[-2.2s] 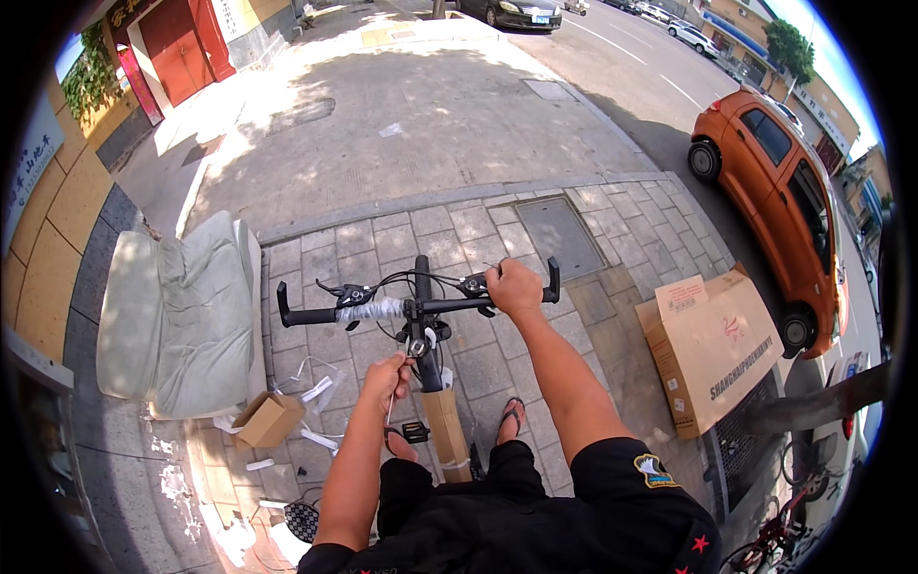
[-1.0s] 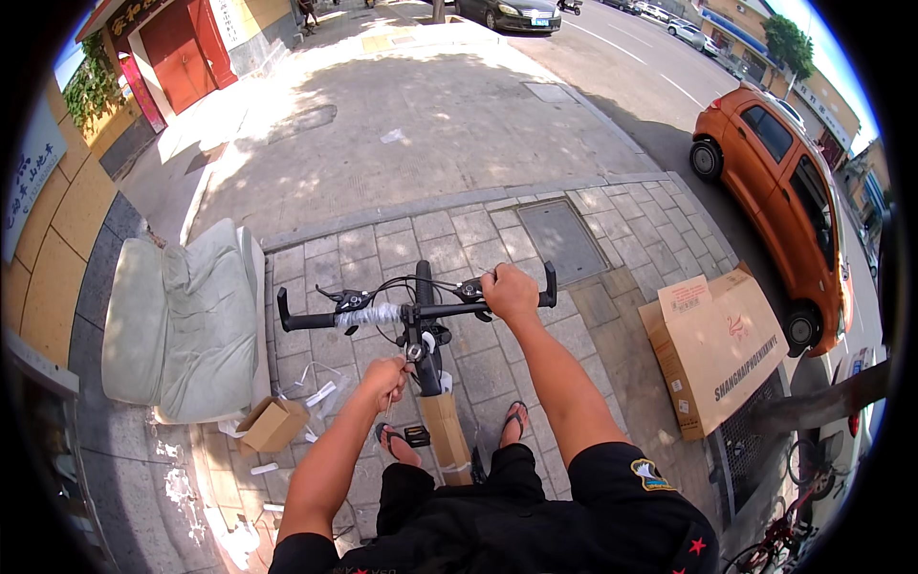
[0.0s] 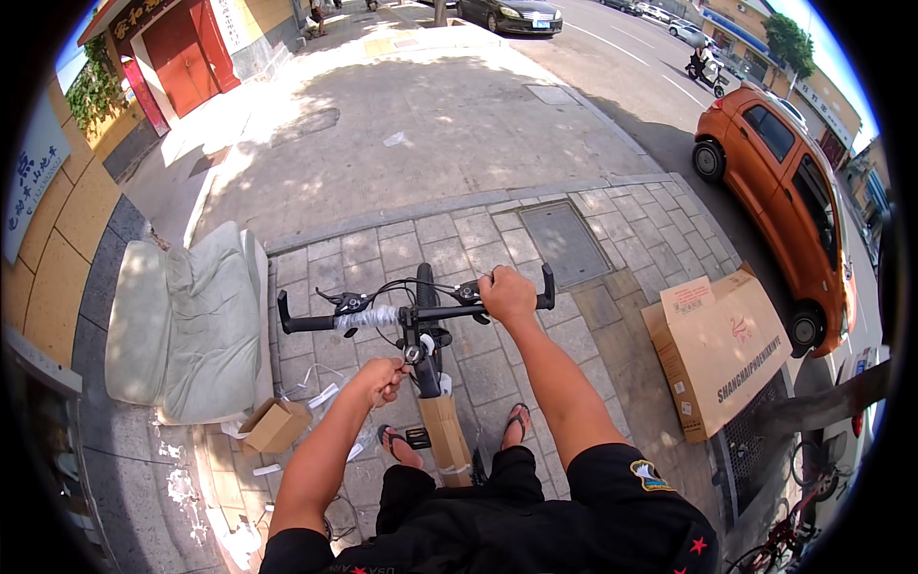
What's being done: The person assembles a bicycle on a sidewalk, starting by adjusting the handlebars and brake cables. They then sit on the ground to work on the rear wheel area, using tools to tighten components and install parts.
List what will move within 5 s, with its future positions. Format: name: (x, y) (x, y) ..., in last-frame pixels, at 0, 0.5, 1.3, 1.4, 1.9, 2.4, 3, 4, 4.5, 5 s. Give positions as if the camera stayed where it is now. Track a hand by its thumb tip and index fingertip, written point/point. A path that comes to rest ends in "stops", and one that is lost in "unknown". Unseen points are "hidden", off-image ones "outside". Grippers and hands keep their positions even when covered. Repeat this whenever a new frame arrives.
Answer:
black bicycle with cardboard-wrapped frame: (427, 373) (426, 374) (425, 373) (424, 374) (423, 374) (432, 372) (439, 375) (447, 378) (454, 373) (438, 370)
long silver hex key: (384, 392) (382, 394) (389, 404) (387, 405) (390, 408) (401, 357) (407, 358) hidden hidden (411, 353)
right hand: (487, 276)/(497, 282) (486, 277)/(496, 283) (483, 277)/(494, 283) (483, 278)/(493, 283) (484, 279)/(495, 285) (495, 274)/(509, 278) (499, 271)/(513, 272) (502, 271)/(520, 268) (508, 271)/(524, 270) (507, 269)/(514, 263)

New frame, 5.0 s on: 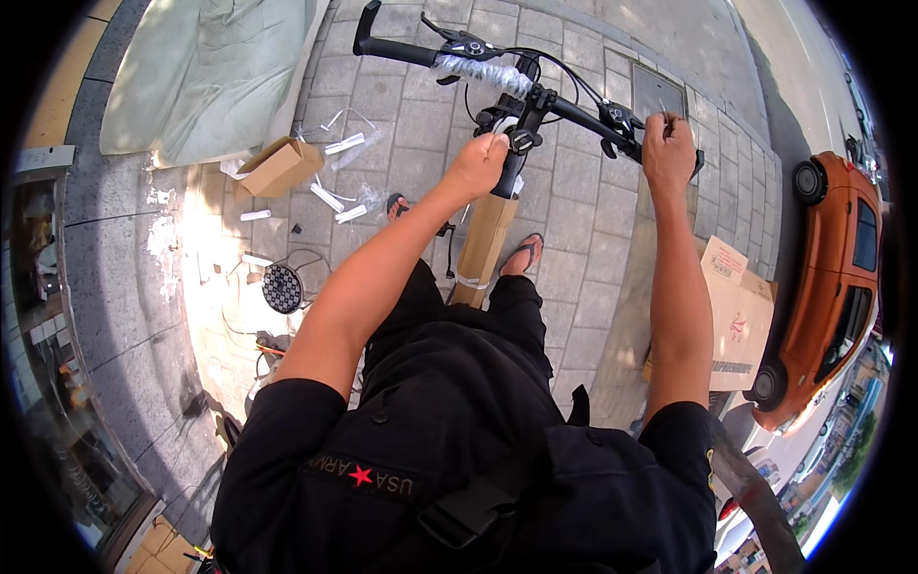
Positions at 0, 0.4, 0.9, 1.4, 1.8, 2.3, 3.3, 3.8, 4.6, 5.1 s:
long silver hex key: (496, 136) (497, 131) (488, 160) (487, 164) (454, 170) (480, 209) (545, 194) (536, 169) (536, 167) (534, 201)
thin silver hex key: (667, 122) (550, 185) (520, 208) (524, 206) (515, 195) (491, 215) (358, 54) (338, 83) (338, 87) (348, 75)
left hand: (504, 140)/(500, 157) (501, 137)/(495, 160) (492, 144)/(487, 159) (494, 145)/(483, 160) (463, 144)/(467, 169) (480, 184)/(494, 195) (443, 31)/(426, 39) (428, 41)/(409, 52) (428, 47)/(411, 58) (440, 42)/(426, 54)
right hand: (657, 119)/(660, 118) (549, 190)/(545, 179) (521, 218)/(513, 211) (523, 215)/(514, 206) (510, 203)/(502, 195) (485, 217)/(482, 213) (548, 198)/(543, 192) (541, 171)/(533, 164) (544, 167)/(530, 170) (557, 164)/(540, 191)

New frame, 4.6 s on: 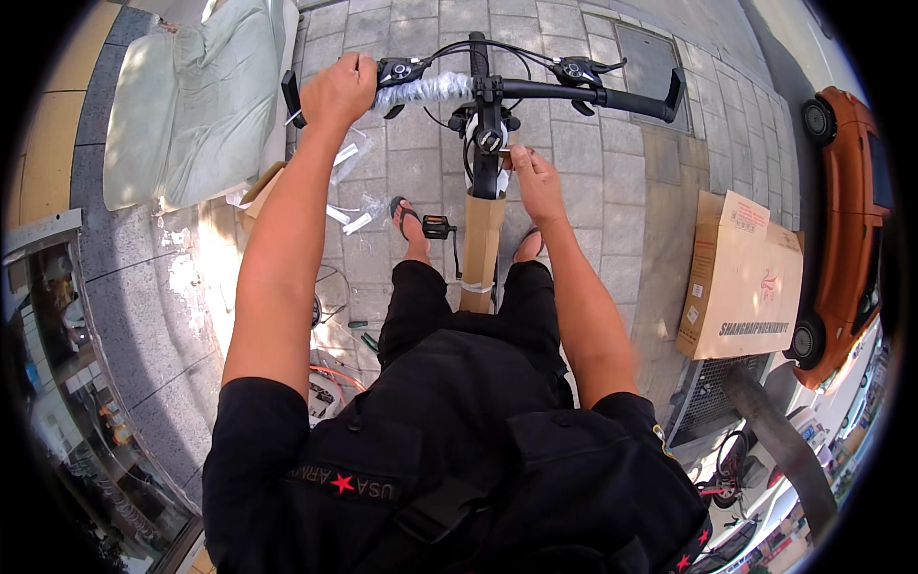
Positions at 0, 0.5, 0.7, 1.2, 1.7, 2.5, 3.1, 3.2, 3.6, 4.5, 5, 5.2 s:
long silver hex key: (511, 152) (514, 188) (523, 199) (515, 193) (510, 154) (507, 153) (508, 155) (508, 155) (515, 159) (518, 196) (504, 187) (498, 160)
thin silver hex key: (293, 118) (300, 104) (301, 98) (306, 82) (300, 89) (299, 89) (301, 91) (298, 94) hidden hidden (302, 84) (298, 77)
left hand: (368, 57)/(358, 70) (376, 50)/(370, 64) (377, 46)/(370, 61) (384, 35)/(377, 47) (381, 41)/(371, 49) (380, 41)/(369, 50) (381, 44)/(374, 50) (380, 43)/(370, 53) (381, 42)/(371, 55) (390, 38)/(381, 52) (382, 37)/(380, 39) (378, 33)/(375, 35)
right hand: (518, 151)/(506, 156) (531, 145)/(519, 176) (532, 138)/(527, 175) (522, 149)/(506, 160) (513, 157)/(505, 157) (511, 159)/(505, 151) (517, 151)/(503, 171) (518, 151)/(506, 172) (527, 147)/(515, 176) (536, 138)/(527, 175) (524, 134)/(512, 170) (511, 137)/(506, 164)

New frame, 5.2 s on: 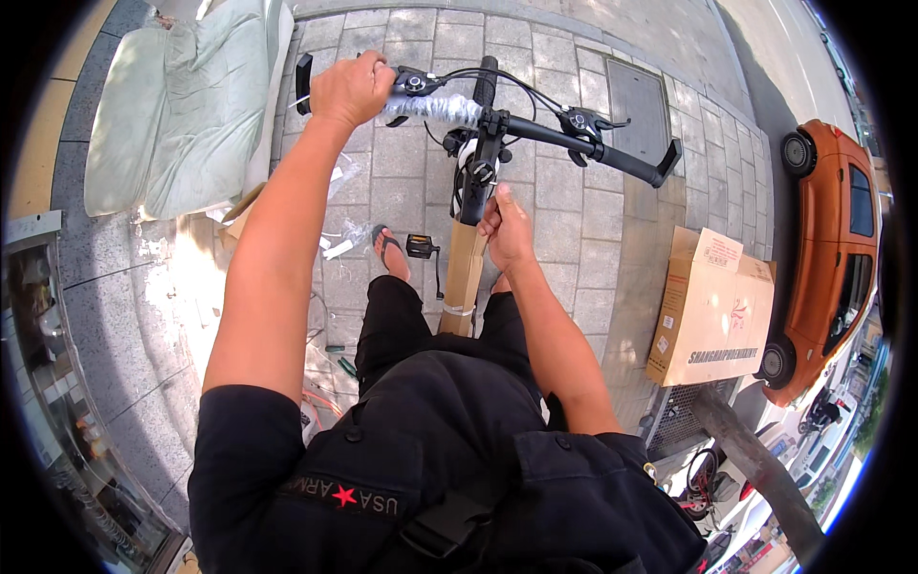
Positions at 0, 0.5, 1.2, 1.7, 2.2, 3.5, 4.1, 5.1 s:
long silver hex key: (491, 204) (628, 133) (620, 108) (631, 102) (670, 113) hidden hidden hidden
left hand: (384, 66)/(379, 66) (359, 103)/(371, 60) (376, 112)/(372, 71) (371, 112)/(365, 91) (322, 67)/(311, 84) (319, 76)/(313, 89) (319, 70)/(315, 82) (316, 67)/(313, 77)
right hand: (505, 183)/(497, 208) (618, 135)/(618, 136) (620, 109)/(620, 111) (625, 112)/(626, 120) (662, 108)/(669, 125) (666, 127)/(665, 141) stops

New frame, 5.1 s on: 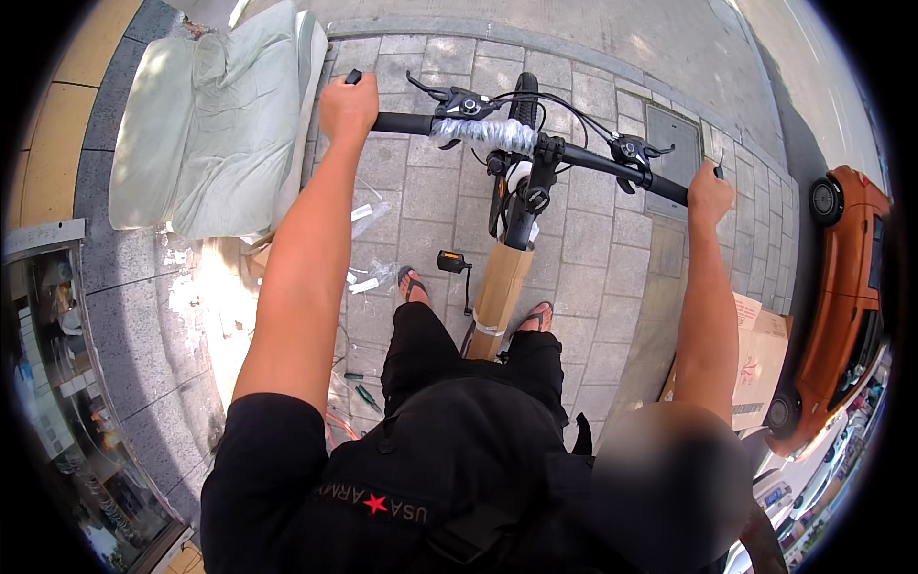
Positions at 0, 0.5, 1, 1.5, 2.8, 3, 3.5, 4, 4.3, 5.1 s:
thin silver hex key: hidden hidden hidden (443, 268) (576, 134) (573, 134) (565, 134) (567, 133) (567, 134) (579, 147)
left hand: (363, 76)/(357, 89) (365, 78)/(359, 89) (357, 86)/(334, 95) (425, 236)/(450, 244) (522, 155)/(544, 126) (522, 155)/(541, 126) (525, 152)/(545, 127) (544, 141)/(547, 126) (550, 133)/(549, 128) (555, 144)/(551, 137)
right hand: (706, 160)/(705, 177) (708, 159)/(707, 179) (732, 165)/(721, 171) (469, 288)/(474, 270) (595, 140)/(592, 139) (589, 140)/(587, 139) (587, 139)/(584, 136) (588, 140)/(585, 135) (589, 143)/(585, 137) (608, 144)/(595, 142)

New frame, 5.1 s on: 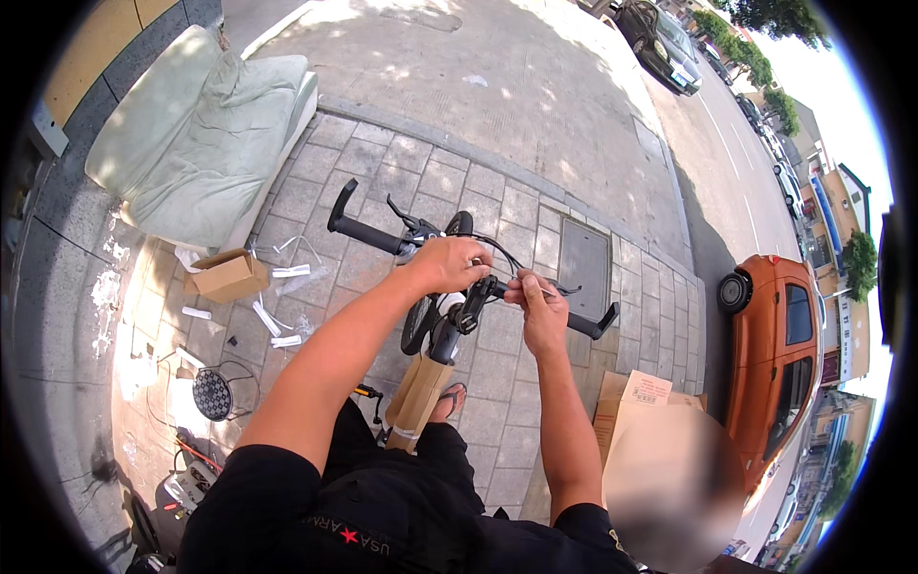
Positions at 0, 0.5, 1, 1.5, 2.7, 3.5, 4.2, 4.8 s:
right hand: (526, 278)/(517, 272) (520, 275)/(516, 286) (505, 270)/(505, 279) (513, 271)/(504, 278) (518, 260)/(512, 267) (520, 271)/(509, 279) (520, 269)/(510, 276) (530, 267)/(516, 276)

